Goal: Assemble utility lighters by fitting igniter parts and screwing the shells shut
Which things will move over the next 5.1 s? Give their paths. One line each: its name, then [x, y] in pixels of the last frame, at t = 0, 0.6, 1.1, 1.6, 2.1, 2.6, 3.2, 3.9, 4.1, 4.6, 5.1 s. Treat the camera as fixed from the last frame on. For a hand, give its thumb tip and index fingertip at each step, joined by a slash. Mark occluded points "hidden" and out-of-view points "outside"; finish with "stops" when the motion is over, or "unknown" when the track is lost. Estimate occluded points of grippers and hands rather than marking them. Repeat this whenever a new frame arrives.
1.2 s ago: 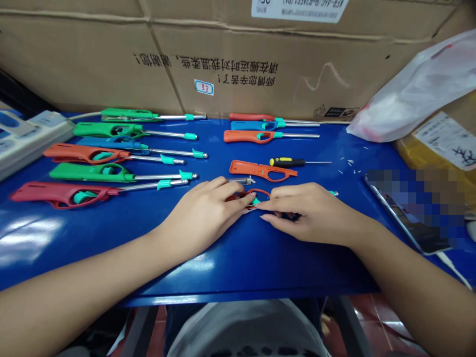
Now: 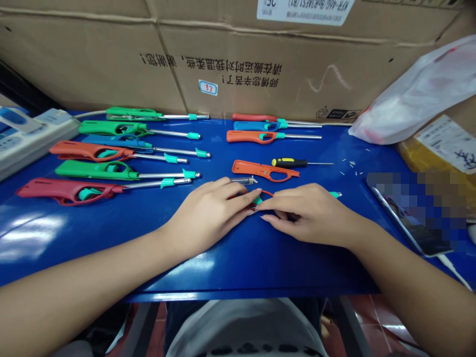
small clear gas tank with valve: [241, 180] [241, 180] [241, 180] [241, 180] [236, 181] [231, 181] [239, 188] [248, 198] [248, 201] stops
left hand: [253, 210]/[261, 193] [249, 212]/[262, 194] [249, 212]/[259, 197] [233, 183]/[234, 174] [229, 184]/[227, 181] [233, 184]/[236, 181] [241, 193]/[245, 189] [247, 201]/[260, 199] [250, 206]/[261, 203] stops
right hand: [267, 217]/[258, 214] [268, 215]/[255, 214] [266, 218]/[255, 216] [285, 209]/[277, 195] [285, 206]/[285, 201] [271, 212]/[265, 210] [272, 202]/[272, 205] [274, 198]/[268, 202] [271, 198]/[267, 202] [271, 202]/[266, 207] [272, 201]/[268, 207]

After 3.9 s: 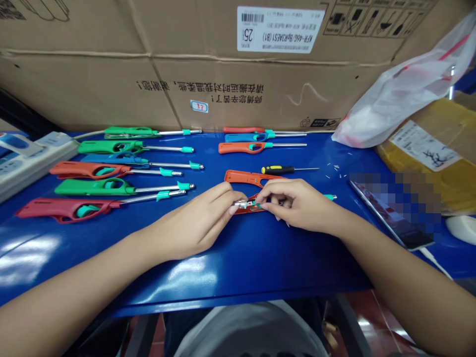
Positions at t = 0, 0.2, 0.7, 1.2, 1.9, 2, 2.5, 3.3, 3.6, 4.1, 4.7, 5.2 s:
left hand: [236, 208]/[249, 206] [240, 213]/[251, 210] [242, 213]/[249, 209] stops

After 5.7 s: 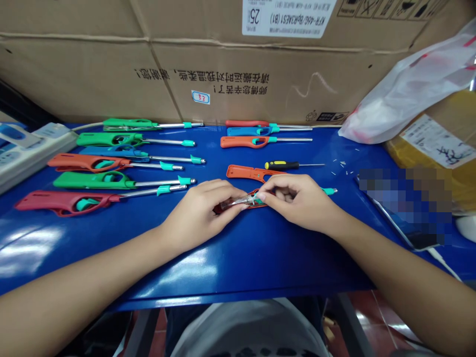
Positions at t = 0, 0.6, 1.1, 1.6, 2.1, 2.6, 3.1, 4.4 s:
left hand: [247, 208]/[250, 201] [247, 210]/[253, 202] [240, 207]/[248, 202] [240, 208]/[243, 206] [240, 209]/[244, 207] [242, 206]/[243, 206] stops
right hand: [259, 195]/[258, 200] [258, 197]/[256, 204] [266, 186]/[265, 191] [265, 186]/[264, 191] [264, 186]/[264, 192] [262, 203]/[252, 202] [260, 211]/[249, 208] [261, 212]/[246, 205]

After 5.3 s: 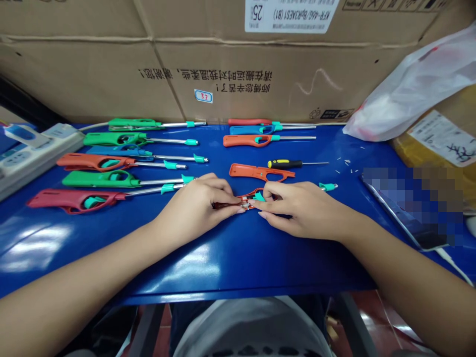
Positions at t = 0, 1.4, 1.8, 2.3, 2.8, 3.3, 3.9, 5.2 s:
orange lighter body with teal trigger: [258, 198] [265, 193] [267, 193] [268, 194] [264, 194] [262, 193] [262, 193] [265, 195]
small clear gas tank with valve: [234, 203] [240, 195] [241, 195] [242, 195] [240, 194] [240, 192] [239, 192] [241, 200]
left hand: [243, 210]/[244, 207] [237, 199]/[240, 196] [233, 208]/[243, 190] [233, 201]/[243, 194] [241, 198]/[248, 189] [240, 195]/[246, 189] [239, 196]/[246, 190] [242, 206]/[248, 201]
right hand: [263, 214]/[254, 209] [291, 192]/[294, 196] [295, 191]/[296, 195] [292, 190]/[293, 193] [270, 197]/[256, 191] [269, 198]/[253, 193] [269, 199]/[253, 187] [273, 199]/[262, 189]

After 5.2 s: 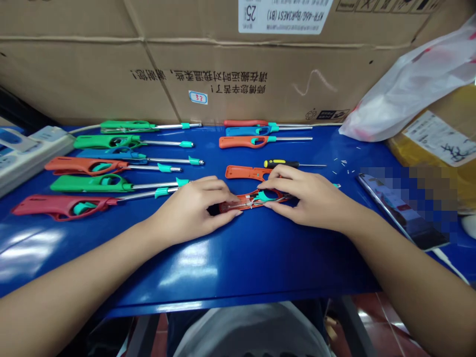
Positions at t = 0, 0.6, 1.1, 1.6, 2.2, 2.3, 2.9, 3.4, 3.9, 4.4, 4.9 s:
orange lighter body with teal trigger: [262, 198] [259, 200] [255, 205] [254, 205] [256, 204] [256, 204] [257, 204] [259, 205] [260, 200] stops
left hand: [238, 210]/[245, 204] [237, 213]/[243, 210] [242, 216]/[249, 202] [240, 215]/[256, 198] [244, 216]/[243, 204] [244, 217]/[242, 206] [243, 213]/[246, 207] [241, 211]/[242, 209] [242, 210]/[242, 201] [227, 208]/[232, 203] [226, 207]/[230, 204]
right hand: [270, 202]/[259, 191] [263, 202]/[263, 196] [258, 211]/[258, 204] [258, 208]/[266, 201] [259, 206]/[255, 205] [257, 206]/[253, 204] [257, 202]/[256, 203] [272, 203]/[275, 205] [276, 192]/[284, 199] [285, 199]/[290, 201] [285, 194]/[290, 195]

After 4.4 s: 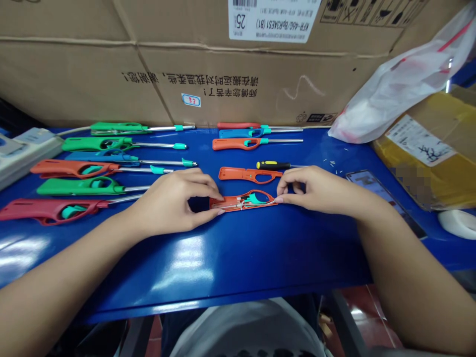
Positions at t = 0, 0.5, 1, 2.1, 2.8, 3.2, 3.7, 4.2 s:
orange lighter shell cover: [250, 176] [250, 176] [253, 175] [247, 192] [247, 197] stops
left hand: [221, 209]/[225, 203] [219, 208]/[223, 204] [220, 206]/[226, 197] [225, 208]/[225, 192] [224, 206]/[228, 191] [225, 209]/[227, 195] stops
right hand: [277, 199]/[282, 201] [277, 194]/[282, 195] [273, 182]/[271, 184] [260, 201]/[252, 182] [259, 205]/[254, 191] stops

